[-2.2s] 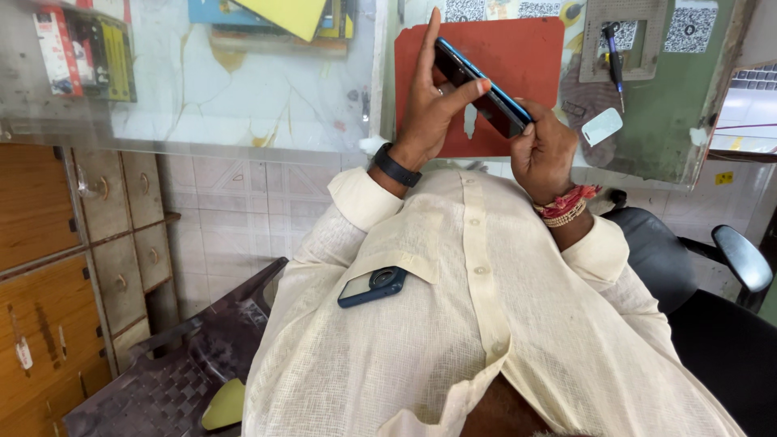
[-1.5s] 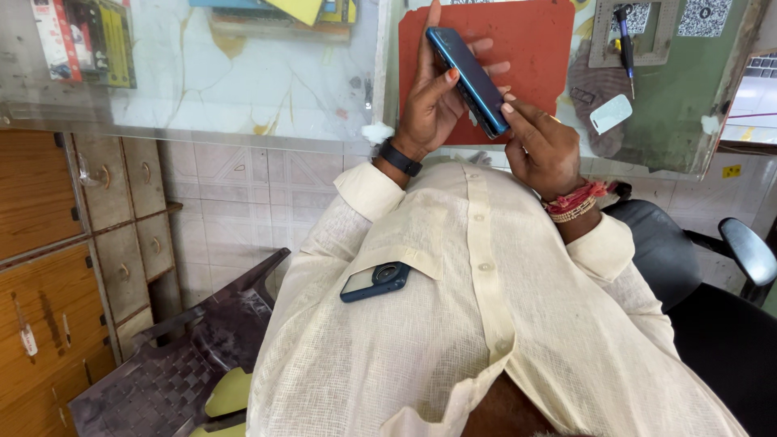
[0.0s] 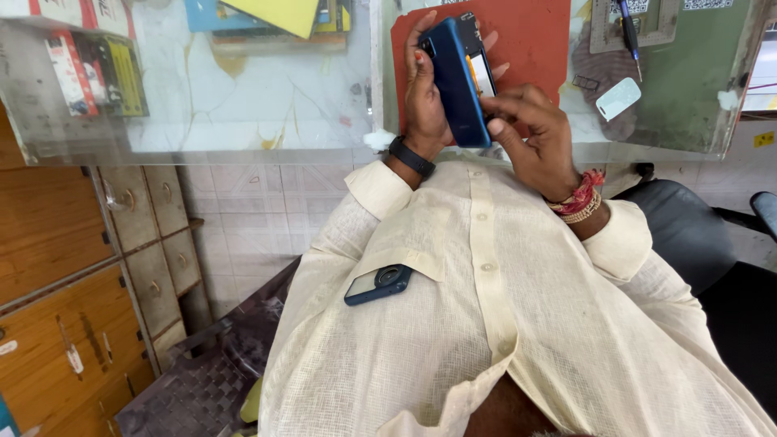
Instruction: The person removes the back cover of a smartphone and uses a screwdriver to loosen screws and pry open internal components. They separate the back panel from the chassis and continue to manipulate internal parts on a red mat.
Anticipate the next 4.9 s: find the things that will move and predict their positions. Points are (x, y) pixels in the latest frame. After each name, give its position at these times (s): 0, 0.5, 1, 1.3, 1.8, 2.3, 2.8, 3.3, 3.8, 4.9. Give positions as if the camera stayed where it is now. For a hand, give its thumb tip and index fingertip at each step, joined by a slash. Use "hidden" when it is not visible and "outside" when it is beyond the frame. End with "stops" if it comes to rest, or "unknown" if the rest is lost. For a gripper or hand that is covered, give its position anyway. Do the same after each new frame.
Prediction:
black smartphone chassis: (474, 75) (460, 86) (483, 78) (489, 76) (482, 71) (484, 71) (484, 68) (488, 77) (488, 77) (529, 80)
blue phone back cover: (455, 83) (418, 103) (433, 95) (438, 85) (436, 89) (439, 88) (439, 88) (440, 92) (400, 82) (400, 74)
small dark SIM tray: (585, 84) (585, 84) (585, 84) (585, 84) (585, 84) hidden hidden hidden (575, 82) (355, 84)
left hand: (413, 58)/(434, 16) (392, 85)/(428, 16) (431, 62)/(417, 11) (431, 75)/(409, 13) (433, 82)/(425, 20) (439, 81)/(431, 23) (443, 84)/(436, 23) (439, 85)/(435, 23) (379, 86)/(365, 26) (398, 77)/(383, 24)
right hand: (485, 127)/(484, 99) (482, 113)/(491, 87) (502, 108)/(509, 87) (506, 109)/(518, 86) (461, 105)/(492, 112) (456, 111)/(483, 112) (452, 111)/(478, 109) (554, 6)/(556, 35) (583, 94)/(591, 83) (559, 94)/(560, 92)

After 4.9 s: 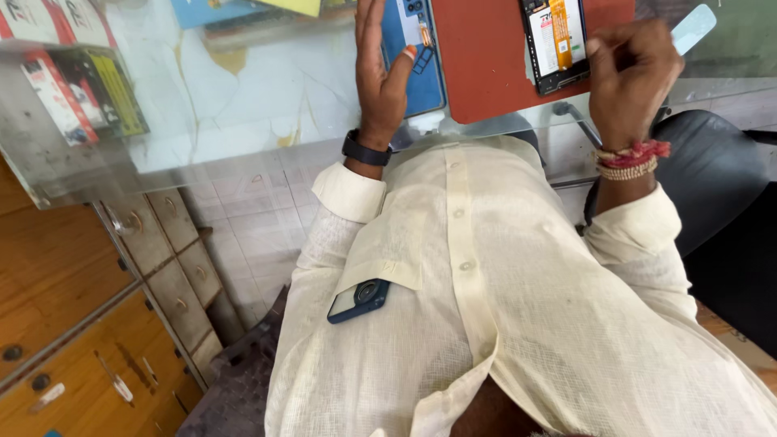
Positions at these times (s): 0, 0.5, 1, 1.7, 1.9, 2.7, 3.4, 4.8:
black smartphone chassis: (556, 34) (480, 29) (475, 35) (511, 23) (516, 23) (506, 35) (506, 35) (444, 45)
blue phone back cover: (414, 51) (351, 66) stops
blue and black precision screwdriver: outside outside outside outside outside outside outside (518, 49)
left hand: (404, 49)/outside (428, 82)/(431, 57) (437, 85)/(442, 69) (379, 86)/(374, 74) (371, 88)/(360, 74) (380, 89)/(366, 64) (380, 98)/(366, 81) (460, 89)/(475, 70)
right hand: (588, 44)/(590, 42) (448, 101)/(458, 95) (480, 74)/(486, 74) (485, 63)/(486, 53) (480, 74)/(477, 68) (426, 76)/(427, 70) outside (521, 56)/(525, 53)

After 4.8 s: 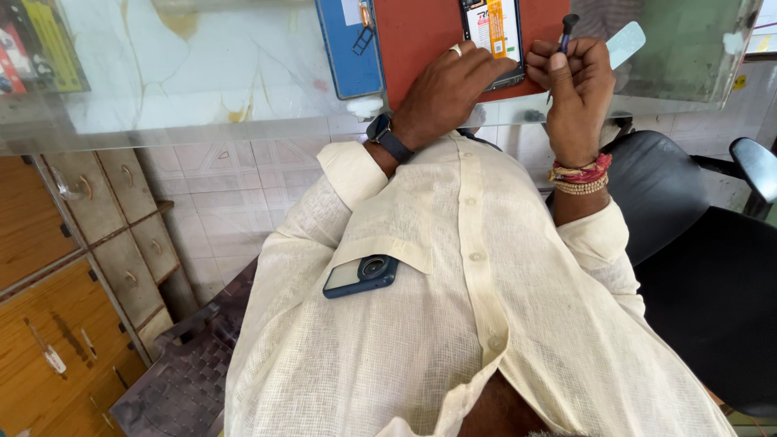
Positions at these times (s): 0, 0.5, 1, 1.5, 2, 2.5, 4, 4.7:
black smartphone chassis: (490, 29) (481, 38) (476, 35) (501, 45) stops
blue and black precision screwdriver: (565, 42) (555, 33) (527, 35) (540, 42) (541, 69) (571, 55) outside outside
left hand: (488, 81)/(507, 62) (476, 93)/(469, 83) (469, 96)/(457, 89) (369, 65)/(360, 69) (368, 65)/(365, 62) (350, 69)/(351, 46) (339, 76)/(304, 56) (338, 76)/(305, 56)
right hand: (556, 52)/(558, 50) (550, 47)/(551, 47) (531, 47)/(536, 43) (550, 46)/(555, 44) (559, 69)/(567, 72) (553, 73)/(560, 71) (526, 23)/outside (562, 2)/outside

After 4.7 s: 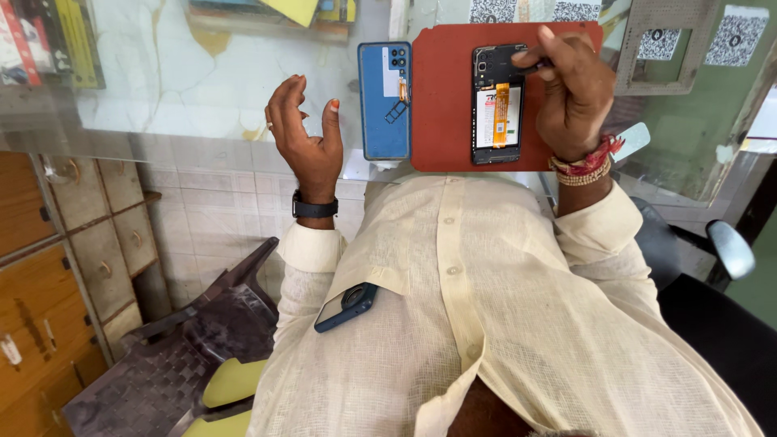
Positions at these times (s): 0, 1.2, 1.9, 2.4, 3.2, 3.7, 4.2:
black smartphone chassis: (498, 104) (498, 104) (512, 100) (516, 101) (517, 101) (477, 113) (477, 113)
blue and black precision screwdriver: (538, 63) (533, 61) (586, 42) (586, 32) (549, 33) (546, 34) (545, 43)
left hand: (335, 101)/(305, 80) (339, 100)/(317, 84) (510, 79)/(508, 72) (513, 72)/(510, 68) (500, 73)/(498, 65) (371, 114)/(371, 98) (344, 106)/(334, 90)
right hand: (546, 60)/(533, 40) (528, 72)/(550, 38) (572, 44)/(630, 5) (571, 35)/outside (552, 27)/(562, 2) (550, 34)/(549, 7) (559, 32)/(563, 9)

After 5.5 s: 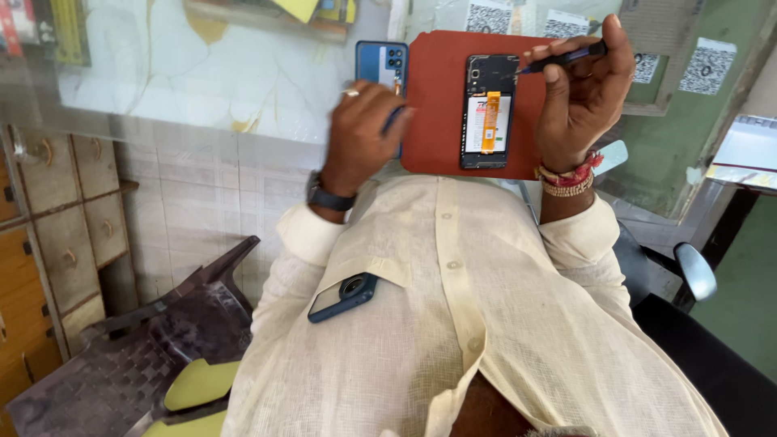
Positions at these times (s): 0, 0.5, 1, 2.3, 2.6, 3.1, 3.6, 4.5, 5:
blue and black precision screwdriver: (566, 57) (446, 96) (505, 80) (494, 89) (481, 94) (480, 101) (489, 76) (482, 84) (520, 76)
left hand: (407, 110)/(399, 107) (413, 123)/(408, 120) (366, 122)/(359, 107) (347, 107)/(334, 87) (364, 120)/(349, 86) (369, 121)/(353, 86) (368, 116)/(346, 88) (375, 117)/(354, 95) (465, 114)/(457, 95)
right hand: (551, 62)/(607, 22) (448, 100)/(470, 58) (495, 81)/(529, 48) (483, 87)/(498, 64) (461, 102)/(482, 79) (474, 97)/(473, 77) (486, 82)/(485, 57) (475, 88)/(486, 57) (507, 83)/(550, 44)

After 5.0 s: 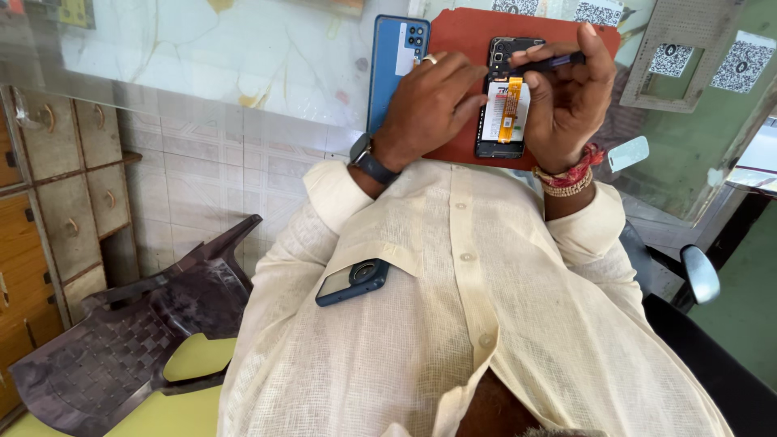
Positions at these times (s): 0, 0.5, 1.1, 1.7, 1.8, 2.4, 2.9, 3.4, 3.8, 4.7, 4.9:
blue and black precision screwdriver: (546, 63) (537, 36) (525, 33) (523, 36) (522, 37) (514, 43) (524, 22) (529, 17) (531, 16) (540, 27) (557, 33)
left hand: (482, 100)/(477, 79) (427, 93)/(424, 89) (398, 98)/(392, 96) (355, 79)/(343, 67) (355, 79)/(343, 67) (357, 79)/(346, 67) (358, 78)/(348, 66) (354, 75)/(346, 63) (356, 74)/(349, 62) (359, 76)/(354, 65) (393, 86)/(390, 79)
right hand: (531, 70)/(584, 29) (528, 38)/outside (515, 33)/(540, 1) (510, 34)/(535, 5) (507, 34)/(535, 6) (502, 42)/(511, 7) (523, 24)/outside (517, 23)/outside (526, 23)/outside (534, 31)/outside (542, 42)/outside

